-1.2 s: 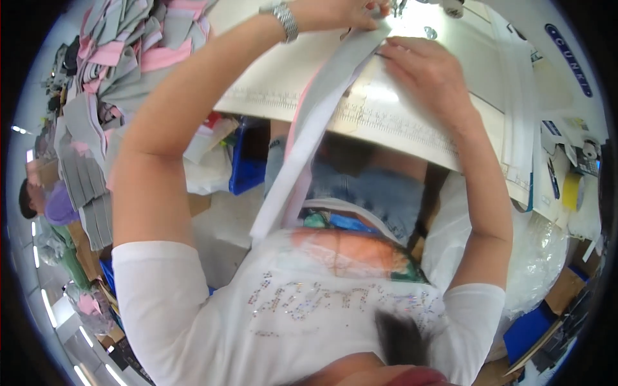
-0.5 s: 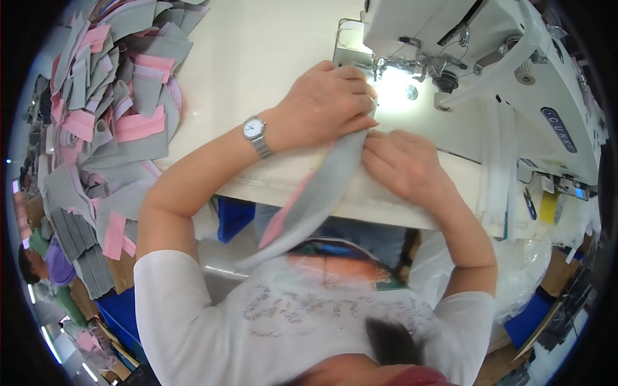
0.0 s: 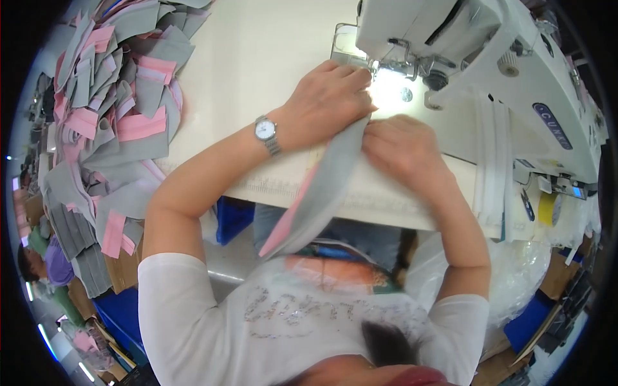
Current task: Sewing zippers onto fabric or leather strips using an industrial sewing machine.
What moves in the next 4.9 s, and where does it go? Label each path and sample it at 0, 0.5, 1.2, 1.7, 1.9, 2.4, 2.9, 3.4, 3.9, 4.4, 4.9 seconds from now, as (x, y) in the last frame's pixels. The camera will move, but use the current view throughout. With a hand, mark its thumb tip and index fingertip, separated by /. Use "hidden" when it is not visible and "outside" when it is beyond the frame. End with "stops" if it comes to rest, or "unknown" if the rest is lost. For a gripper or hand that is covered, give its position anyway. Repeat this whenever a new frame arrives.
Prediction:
grey and pink fabric strip with zipper: (336, 169) (315, 178) (325, 187) (323, 186) (317, 183) (318, 188) (326, 189) (327, 183) (308, 154) (355, 166) (328, 192)
left hand: (364, 109)/(365, 99) (308, 195)/(294, 162) (327, 174)/(327, 163) (321, 232)/(319, 182) (305, 246)/(287, 202) (286, 236)/(283, 229) (295, 228)/(317, 213) (303, 214)/(324, 206) (284, 183)/(294, 166) (333, 152)/(346, 133) (306, 180)/(329, 176)
right hand: (373, 152)/(371, 142) (360, 135)/(356, 119) (336, 199)/(332, 187) (337, 194)/(333, 184) (336, 223)/(336, 212) (313, 206)/(303, 208) (316, 212)/(306, 213) (341, 221)/(338, 219) (343, 177)/(342, 172) (353, 181)/(348, 173) (350, 212)/(342, 202)

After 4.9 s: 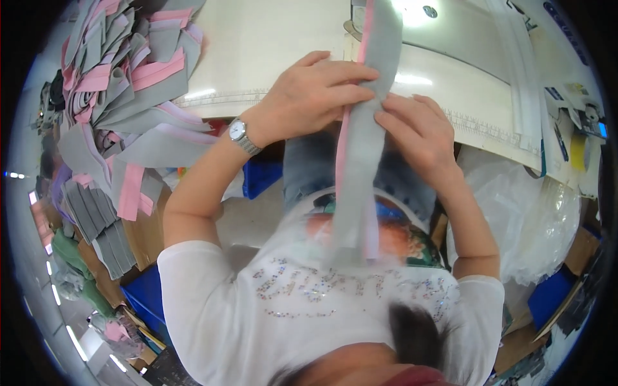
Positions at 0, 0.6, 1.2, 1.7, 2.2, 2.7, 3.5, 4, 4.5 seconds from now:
grey and pink fabric strip with zipper: (367, 111) (367, 109) (372, 103) (375, 99) (386, 76) (384, 57) (392, 40) (389, 59) (386, 72)
left hand: (341, 101)/(366, 93) (353, 49)/(382, 52) (376, 67)/(380, 49) (381, 87)/(386, 58) (389, 57)/(394, 33) (390, 50)/(395, 32) (394, 178)/(400, 117) (388, 136)/(379, 104) (370, 137)/(377, 132)
right hand: (392, 133)/(383, 119) (384, 139)/(382, 130) (387, 149)/(398, 152) (397, 161)/(397, 151) (412, 128)/(413, 119) (411, 89)/(411, 82) (417, 53)/(410, 44) (406, 146)/(396, 159) (384, 145)/(377, 153)

